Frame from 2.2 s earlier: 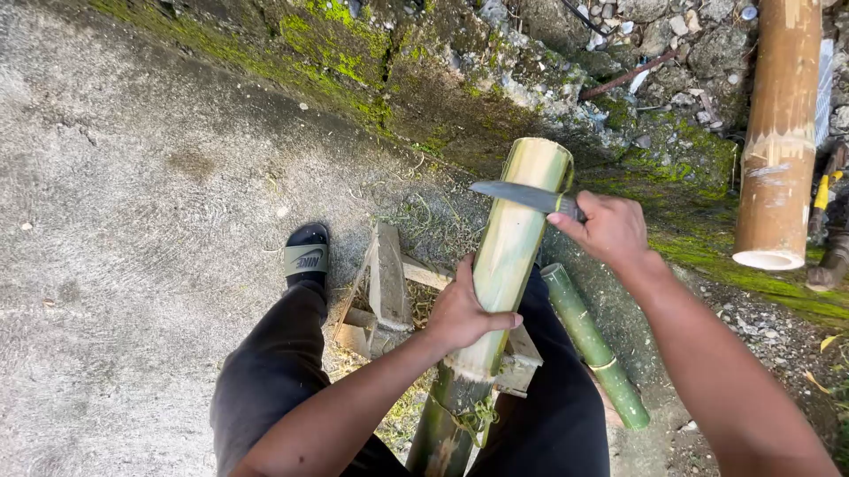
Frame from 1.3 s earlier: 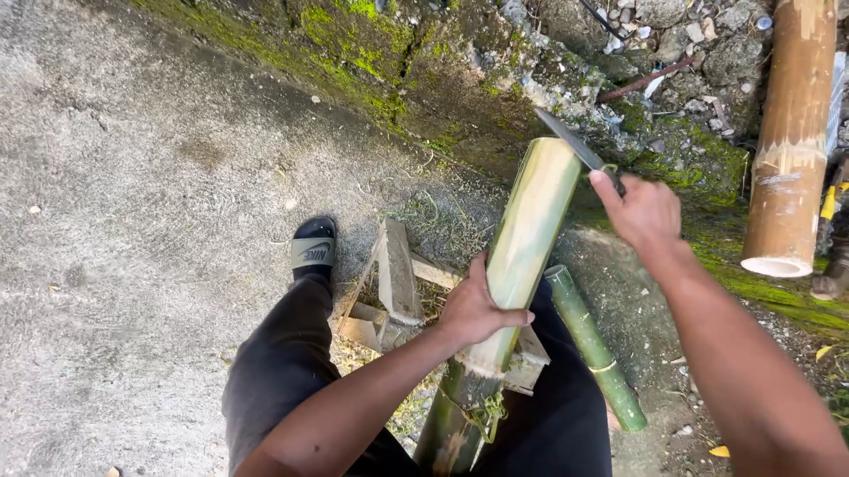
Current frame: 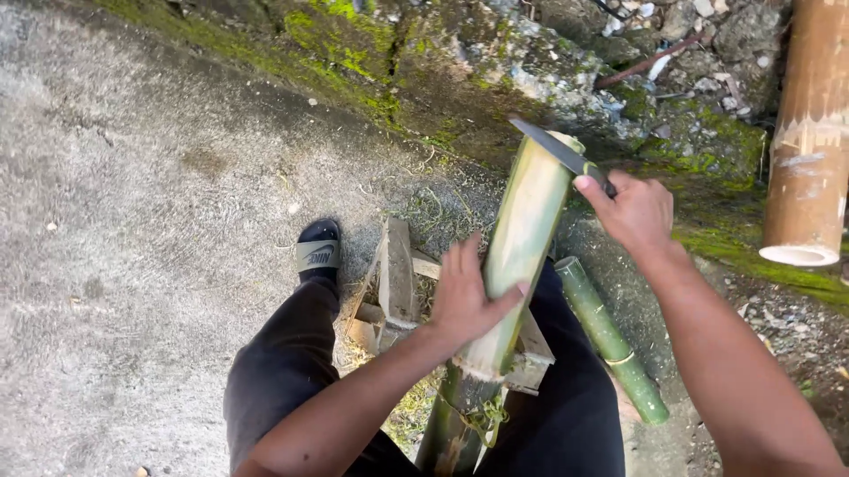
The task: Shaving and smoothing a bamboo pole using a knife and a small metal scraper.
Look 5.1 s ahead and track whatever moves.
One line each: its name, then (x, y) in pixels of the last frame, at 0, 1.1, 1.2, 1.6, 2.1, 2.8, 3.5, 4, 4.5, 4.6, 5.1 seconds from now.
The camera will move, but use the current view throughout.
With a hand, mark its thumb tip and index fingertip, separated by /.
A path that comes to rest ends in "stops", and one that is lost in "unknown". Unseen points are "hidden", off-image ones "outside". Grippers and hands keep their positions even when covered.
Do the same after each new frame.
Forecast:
long steel knife: (578, 163) (581, 160) (582, 159) (579, 159) (576, 154) (579, 150) (575, 153) (585, 162) (585, 155) (585, 167) (585, 143)
left hand: (522, 293)/(474, 235) (577, 166)/(508, 132) (573, 164)/(507, 126) (596, 162)/(503, 62) (567, 147)/(520, 129) (565, 143)/(517, 126) (564, 142)/(511, 121) (572, 154)/(523, 127) (571, 143)/(514, 124) (572, 155)/(520, 127) (565, 127)/(515, 125)
right hand: (577, 182)/(610, 200) (566, 175)/(603, 190) (568, 175)/(603, 191) (569, 173)/(602, 191) (569, 169)/(602, 181) (570, 164)/(605, 177) (571, 169)/(597, 190) (578, 178)/(611, 193) (582, 170)/(608, 196) (583, 180)/(613, 199) (578, 159)/(609, 180)

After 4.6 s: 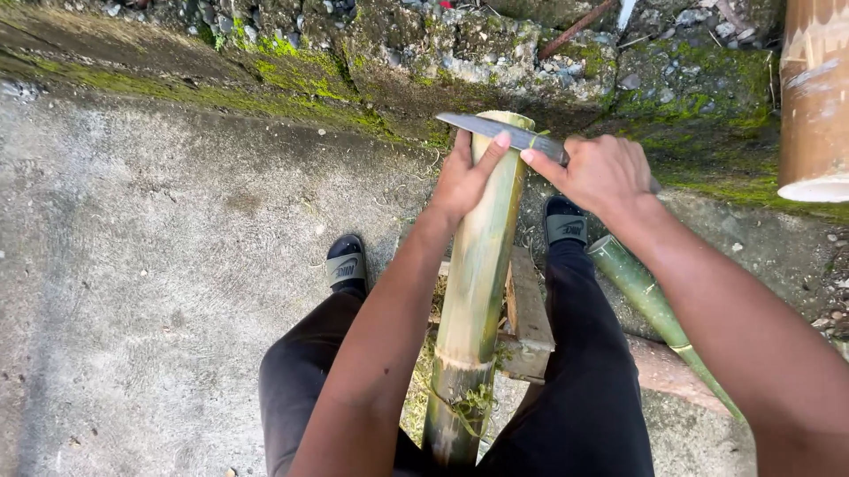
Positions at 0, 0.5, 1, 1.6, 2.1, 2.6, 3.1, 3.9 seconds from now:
partly shaved green bamboo pole: (475, 291) (474, 290) (477, 294) (475, 291) (476, 291) (484, 289) (490, 294) (491, 299)
long steel knife: (533, 143) (531, 120) (539, 134) (535, 141) (522, 131) (531, 124) (538, 131) (542, 134)
left hand: (506, 137)/(471, 120) (500, 110)/(472, 119) (506, 131)/(471, 123) (501, 138)/(474, 134) (493, 127)/(475, 138) (498, 118)/(468, 145) (495, 131)/(493, 145) (496, 135)/(501, 148)
right hand: (527, 157)/(575, 169) (519, 138)/(569, 150) (529, 152)/(586, 157) (525, 157)/(579, 164) (515, 146)/(569, 163) (517, 139)/(571, 152) (518, 152)/(585, 158) (518, 151)/(591, 156)

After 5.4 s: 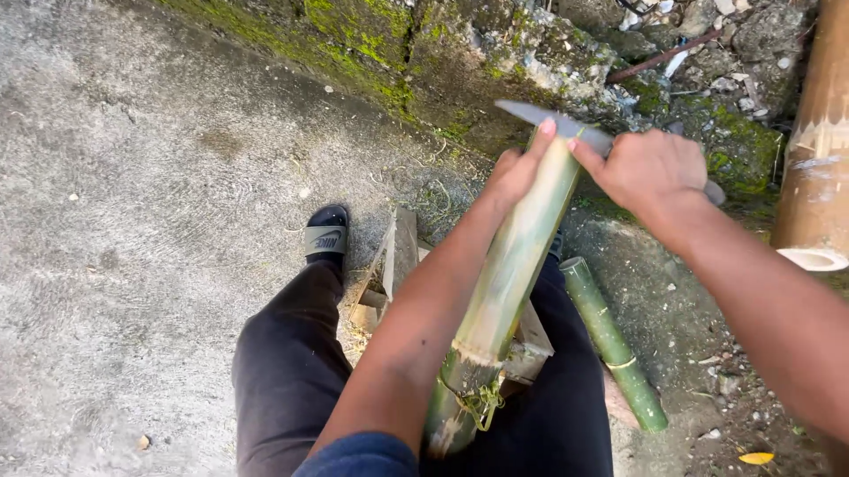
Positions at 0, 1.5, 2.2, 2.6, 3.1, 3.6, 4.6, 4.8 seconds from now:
left hand: (547, 123)/(526, 160) (538, 112)/(543, 149) (541, 127)/(513, 148) (529, 132)/(551, 157) (529, 139)/(534, 159) (535, 127)/(546, 159) (595, 127)/(525, 148) (604, 131)/(525, 140)
right hand: (571, 151)/(622, 172) (554, 126)/(616, 142) (566, 155)/(619, 180) (551, 148)/(612, 156) (547, 157)/(617, 170) (553, 143)/(614, 151) (594, 155)/(618, 189) (591, 158)/(601, 194)

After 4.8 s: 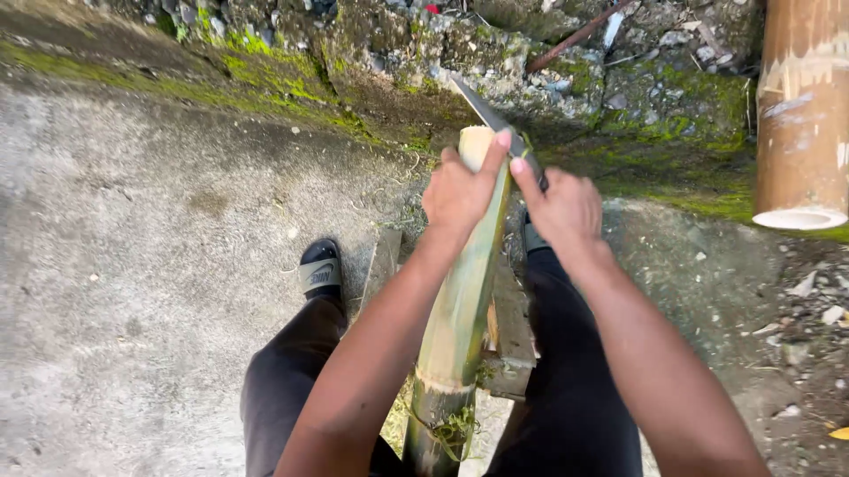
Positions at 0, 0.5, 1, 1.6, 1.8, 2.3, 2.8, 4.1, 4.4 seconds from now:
partly shaved green bamboo pole: (460, 310) (468, 306) (476, 292) (475, 294) (479, 291) (479, 290) (475, 294) (481, 297) (491, 301)
long steel knife: (517, 146) (521, 140) (524, 140) (521, 130) (512, 150) (513, 149) (519, 126) (528, 137) (535, 156)
left hand: (510, 139)/(455, 161) (500, 125)/(458, 156) (510, 125)/(464, 154) (499, 116)/(465, 152) (496, 132)/(459, 157) (489, 128)/(464, 166) (494, 111)/(454, 144) (513, 118)/(460, 151) (501, 193)/(445, 155)
right hand: (514, 165)/(543, 194) (514, 149)/(545, 181) (518, 149)/(543, 181) (515, 145)/(545, 180) (512, 159)/(539, 194) (513, 157)/(544, 191) (515, 141)/(548, 173) (526, 151)/(549, 191) (528, 182)/(540, 206)

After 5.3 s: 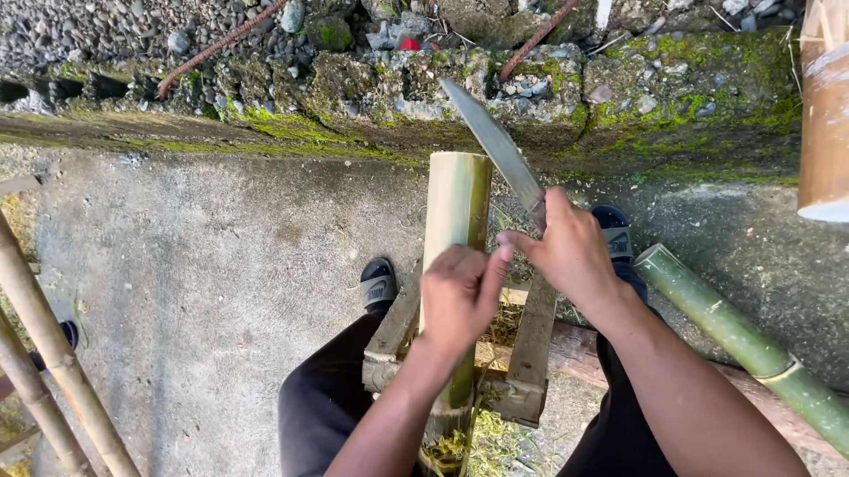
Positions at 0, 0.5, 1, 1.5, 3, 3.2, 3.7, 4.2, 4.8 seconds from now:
partly shaved green bamboo pole: (451, 331) (453, 328) (483, 309) (516, 293) (516, 293) (533, 290) (533, 271) (527, 300) (504, 277)
long steel knife: (520, 176) (513, 180) (543, 186) (603, 373) hidden (726, 324) (607, 196) (623, 199) (575, 260)
left hand: (503, 251)/(490, 275) (439, 287)/(431, 308) (489, 473)/(451, 401) (391, 359)/(382, 345) (302, 476)/(304, 463) (458, 425)/(420, 383) (521, 298)/(469, 251) (512, 297)/(490, 249) (524, 341)/(449, 284)
right hand: (502, 238)/(546, 216) (527, 230)/(540, 216) (527, 244)/(551, 241) (560, 398)/(574, 401) unknown

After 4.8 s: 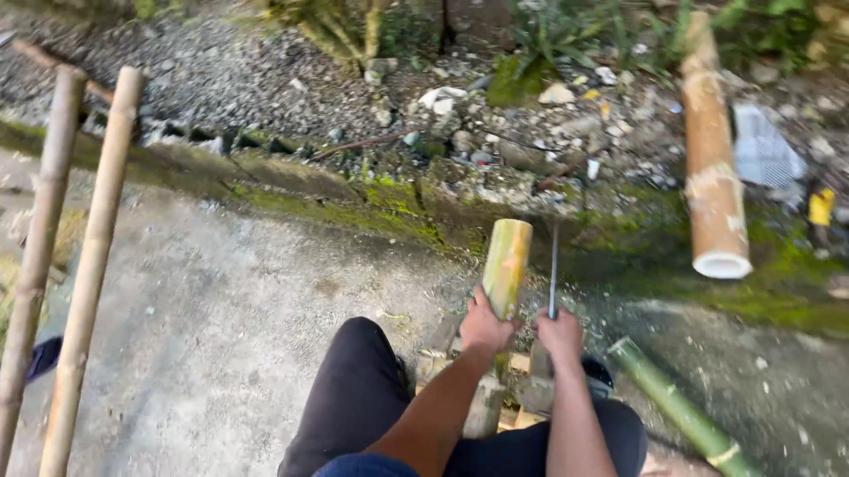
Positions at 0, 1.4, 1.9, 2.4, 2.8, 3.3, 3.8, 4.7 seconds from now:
partly shaved green bamboo pole: (497, 325) (490, 314) (485, 324) (499, 319) (496, 315) (496, 315) (496, 315) (479, 325)
long steel knife: (553, 294) (552, 304) (559, 313) (540, 299) (542, 303) (545, 307) (546, 305) (554, 325)
left hand: (520, 325)/(473, 286) (515, 309)/(466, 277) (514, 306)/(470, 279) (518, 292)/(487, 273) (400, 147)/(399, 143) (408, 155)/(392, 146) (441, 139)/(440, 138) (501, 330)/(461, 286)
right hand: (545, 316)/(543, 314) (535, 315)/(530, 323) (545, 316)/(539, 321) (527, 305)/(522, 312) (531, 306)/(525, 311) (534, 313)/(526, 317) (534, 310)/(527, 315) (539, 331)/(533, 335)

